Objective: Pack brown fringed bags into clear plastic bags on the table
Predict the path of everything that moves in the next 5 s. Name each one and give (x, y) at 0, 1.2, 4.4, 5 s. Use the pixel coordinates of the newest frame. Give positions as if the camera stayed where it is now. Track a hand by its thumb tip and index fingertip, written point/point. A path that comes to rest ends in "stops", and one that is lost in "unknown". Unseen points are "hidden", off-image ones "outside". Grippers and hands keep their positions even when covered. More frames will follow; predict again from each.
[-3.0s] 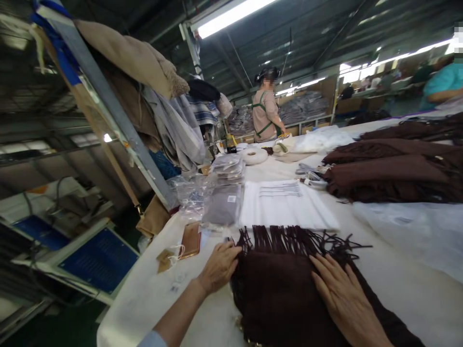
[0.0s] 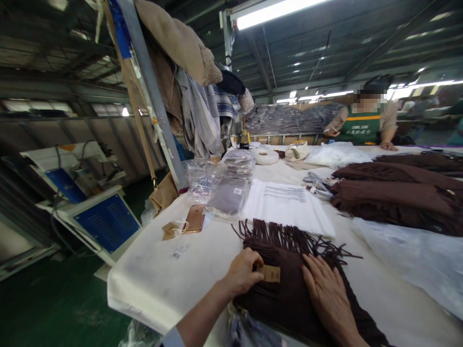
brown fringed bag: (293, 284) (290, 287) (293, 263) (293, 263)
brown cardboard hang tag: (271, 274) (260, 261) hidden hidden
left hand: (261, 279)/(263, 269) (253, 265)/(247, 264) unknown
right hand: (309, 280)/(300, 267) (308, 276)/(298, 264) outside outside

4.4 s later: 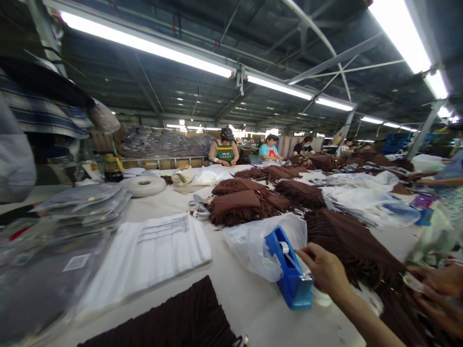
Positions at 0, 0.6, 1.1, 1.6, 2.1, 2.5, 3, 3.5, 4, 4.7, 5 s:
brown fringed bag: (170, 323) (170, 323) (170, 323) (170, 323) (170, 323) (170, 323) (170, 323) (170, 323) (170, 323) (170, 323) outside
small translucent plastic sheet: hidden (276, 243) (253, 308) outside (170, 331) (180, 328) (168, 334) (168, 329) stops
right hand: (298, 249)/(299, 258) (272, 234)/(276, 239) (259, 317)/(267, 326) outside/(183, 345) (182, 319)/(190, 295) (196, 317)/(193, 312) outside/(155, 330) stops

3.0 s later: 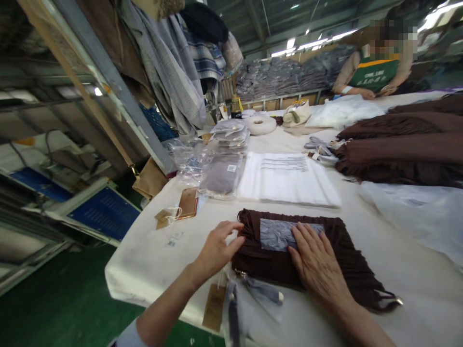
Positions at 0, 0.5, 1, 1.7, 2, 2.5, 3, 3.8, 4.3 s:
brown fringed bag: (297, 253) (297, 253) (297, 253) (297, 253) (298, 255) (289, 250) (290, 239) stops
brown cardboard hang tag: (214, 307) (214, 307) (219, 301) (197, 277) (197, 277) (197, 277) hidden hidden hidden
right hand: (293, 249)/(291, 228) (293, 248)/(294, 230) (293, 249)/(293, 230) (293, 249)/(293, 230) (292, 249)/(292, 228) (289, 257)/(285, 235) (302, 201)/(298, 191) (306, 183)/(305, 190) (320, 186)/(315, 190)

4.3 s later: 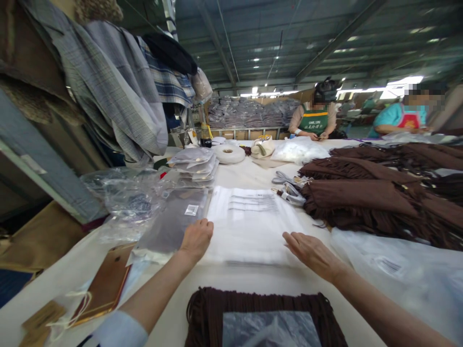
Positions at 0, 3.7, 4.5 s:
brown fringed bag: (266, 323) outside outside
clear plastic bag with printed text: (250, 227) (264, 327) outside
left hand: (204, 231)/(210, 232) outside outside
right hand: (292, 241)/(286, 244) outside outside

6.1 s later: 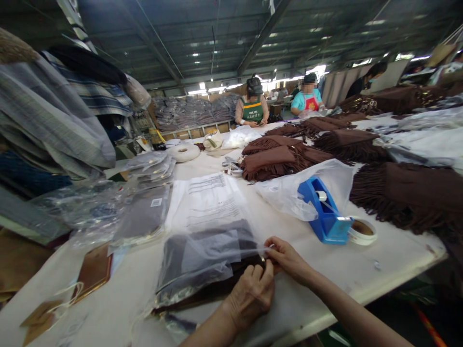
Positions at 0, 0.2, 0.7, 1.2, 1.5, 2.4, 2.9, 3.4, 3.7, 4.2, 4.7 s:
brown fringed bag: (211, 266) (212, 266) (210, 256) (207, 257) (207, 256) (211, 237) (211, 222) (210, 226) (212, 225) stops
clear plastic bag with printed text: (210, 241) (209, 241) (209, 233) (205, 237) (216, 235) (204, 224) (203, 213) (203, 220) (206, 219) (206, 216) (208, 216)
brown cardboard hang tag: outside outside outside outside outside outside outside (207, 258) (208, 256) hidden hidden
left hand: (269, 283)/(271, 274) (267, 285)/(275, 269) (274, 264)/(275, 252) (147, 308)/(143, 293) (157, 289)/(160, 276) (163, 277)/(161, 287) (162, 274)/(164, 283) (163, 278)/(162, 284) (195, 278)/(195, 263) (174, 275)/(181, 254) (171, 287)/(179, 271)
right hand: (263, 251)/(265, 251) (266, 254)/(268, 253) (272, 271)/(269, 265) (231, 283)/(220, 275) (195, 305)/(173, 306) (211, 252)/(200, 247) (209, 242)/(200, 236) (212, 247)/(200, 241) (215, 247)/(201, 243) (209, 240)/(199, 237) (209, 238)/(203, 237)

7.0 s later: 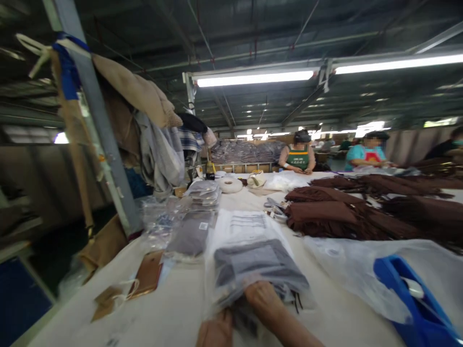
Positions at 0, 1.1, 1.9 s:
left hand: (223, 336)/(231, 317) (233, 328)/(233, 323) (228, 331)/(243, 313)
right hand: (245, 298)/(243, 294) (247, 311)/(244, 290) (254, 297)/(246, 291)

